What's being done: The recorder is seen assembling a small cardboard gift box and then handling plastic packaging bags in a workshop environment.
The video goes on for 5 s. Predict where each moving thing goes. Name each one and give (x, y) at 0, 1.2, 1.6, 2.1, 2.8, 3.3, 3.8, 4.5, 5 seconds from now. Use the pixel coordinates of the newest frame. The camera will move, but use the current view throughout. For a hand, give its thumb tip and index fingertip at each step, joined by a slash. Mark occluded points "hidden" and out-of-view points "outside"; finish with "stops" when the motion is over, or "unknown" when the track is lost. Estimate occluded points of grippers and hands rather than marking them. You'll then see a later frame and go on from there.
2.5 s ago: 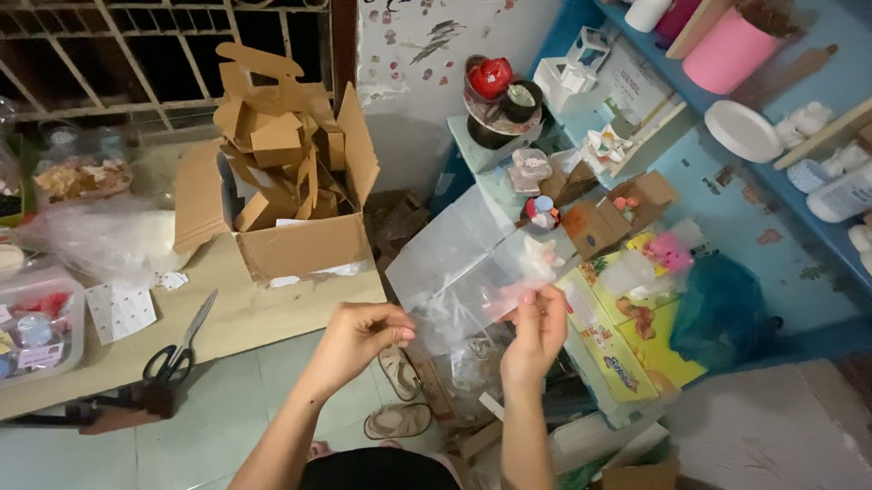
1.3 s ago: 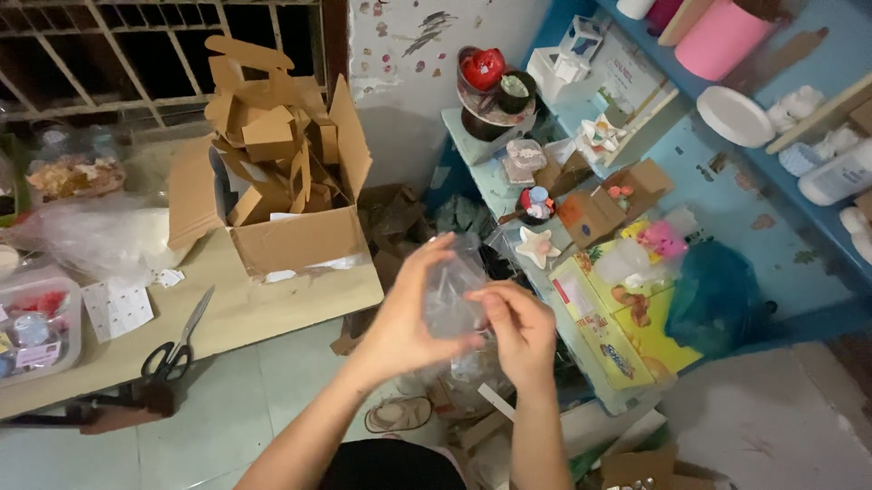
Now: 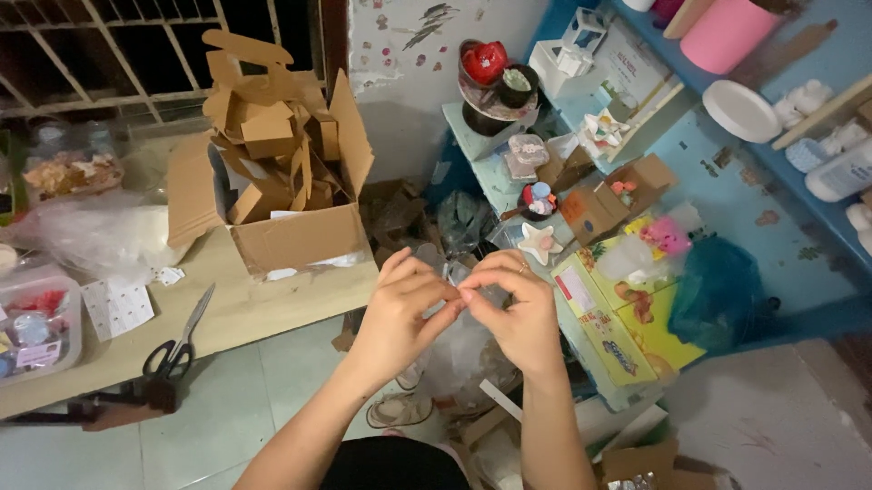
clear plastic folding box: (456, 333) (461, 340) (459, 348) (458, 351) (352, 360) (231, 373) (147, 383) (219, 355) (250, 280)
left hand: (461, 302)/(454, 305) (467, 304)/(458, 312) (468, 305)/(460, 315) (469, 307)/(459, 319) (354, 299)/(348, 311) (220, 308)/(218, 318) (139, 308)/(135, 323) (226, 283)/(219, 297) (246, 217)/(243, 226)
right hand: (462, 289)/(462, 289) (468, 294)/(467, 295) (466, 303)/(467, 299) (468, 299)/(470, 300) (352, 286)/(356, 290) (218, 296)/(231, 298) (150, 299)/(158, 296) (235, 275)/(245, 280) (250, 210)/(255, 214)

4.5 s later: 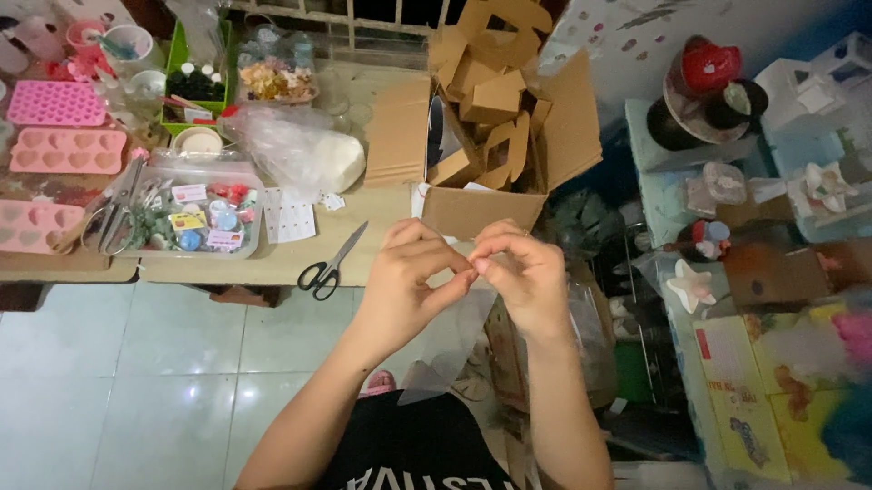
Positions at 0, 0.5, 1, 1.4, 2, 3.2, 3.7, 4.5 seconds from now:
clear plastic folding box: (444, 333) (487, 270) (502, 240) (491, 227) (485, 223) (457, 237) (465, 221) (425, 206)
left hand: (474, 270)/(467, 282) (506, 207)/(502, 216) (517, 181)/(511, 187) (512, 164)/(507, 171) (500, 162)/(496, 167) (481, 156)/(474, 172) (482, 139)/(473, 155) (437, 126)/(441, 133)
right hand: (471, 259)/(475, 265) (503, 198)/(502, 201) (510, 170)/(511, 177) (514, 154)/(510, 158) (507, 156)/(500, 149) (525, 204)/(525, 209) (535, 258)/(543, 207) (571, 253)/(573, 261)

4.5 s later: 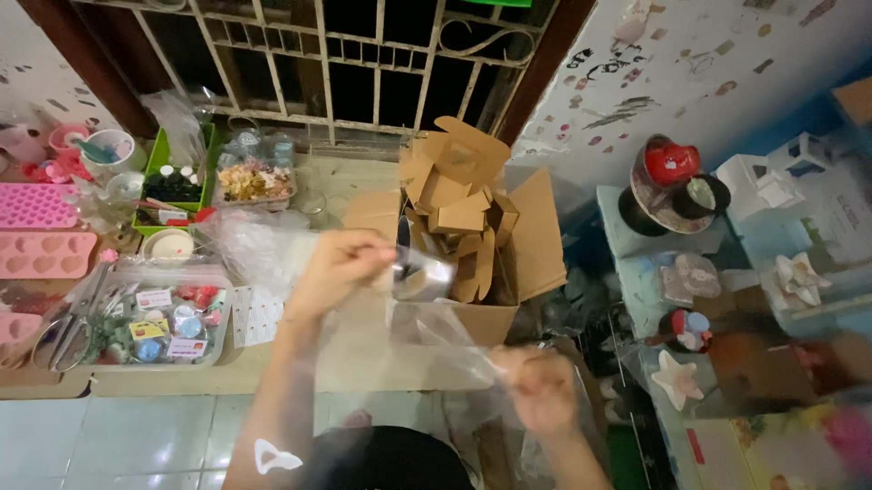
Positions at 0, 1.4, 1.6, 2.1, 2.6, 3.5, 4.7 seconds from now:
clear plastic folding box: (375, 333) (465, 333) (448, 360) (462, 353) (478, 354) (610, 337) (586, 371)
clear protective film: (456, 354) hidden (531, 321) (567, 326) (586, 339) hidden hidden
left hand: (385, 251)/(390, 257) (448, 345)/(442, 333) (449, 335)/(450, 328) (456, 309)/(448, 313) (467, 283)/(465, 289) (560, 300)/(563, 319) (617, 335)/(617, 350)
right hand: (527, 386)/(530, 392) (448, 368)/(500, 365) (500, 353)/(515, 329) (577, 312)/(574, 329) (605, 335)/(599, 335) (662, 385)/(668, 387) (620, 339)/(616, 338)

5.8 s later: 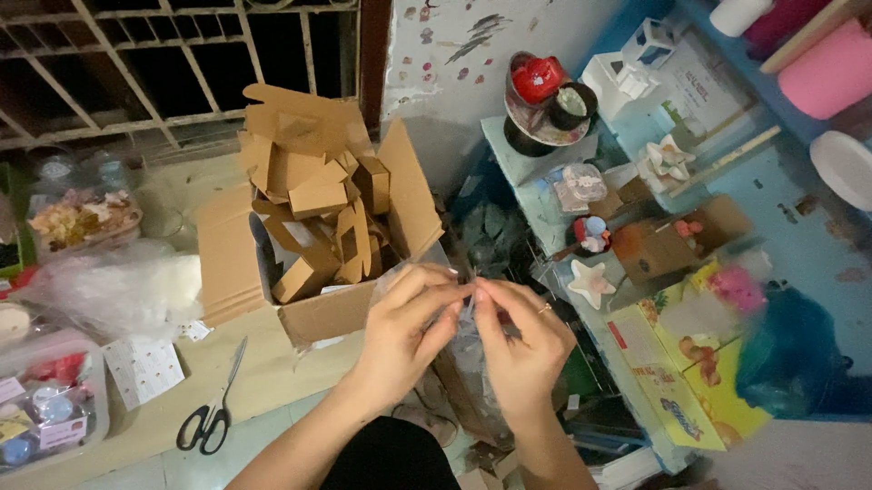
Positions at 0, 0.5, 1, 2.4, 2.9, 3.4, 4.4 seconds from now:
clear plastic folding box: (443, 320) (449, 334) (447, 343) (453, 338) (455, 342) (432, 309) (447, 322)
clear protective film: hidden hidden hidden (485, 325) (478, 336) (452, 333) (496, 326)
left hand: (463, 312)/(469, 294) (453, 305)/(470, 303) (451, 311)/(463, 315) (452, 324)/(454, 306) (450, 323)/(451, 308) (414, 284)/(413, 270) (452, 334)/(418, 244)
right hand: (478, 299)/(484, 282) (477, 298)/(475, 297) (478, 306)/(475, 311) (470, 322)/(484, 308) (482, 319)/(481, 314) (456, 343)/(451, 307) (526, 315)/(519, 318)

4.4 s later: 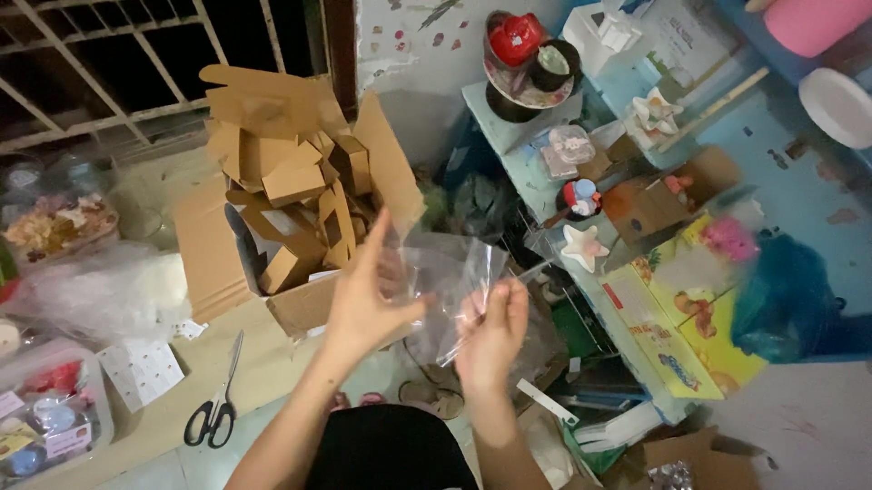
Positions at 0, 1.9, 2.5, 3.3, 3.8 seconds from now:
clear plastic folding box: (425, 293) (473, 290) (466, 278) (446, 253) (418, 249)
clear protective film: (477, 293) (514, 335) (501, 338) hidden hidden
left hand: (431, 305)/(389, 216) (440, 277)/(469, 276) (456, 261)/(489, 271) (434, 273)/(434, 207) (406, 275)/(381, 195)
right hand: (507, 279)/(501, 283) (556, 322)/(546, 319) (525, 326)/(529, 330) (478, 275)/(468, 225) (438, 257)/(454, 192)

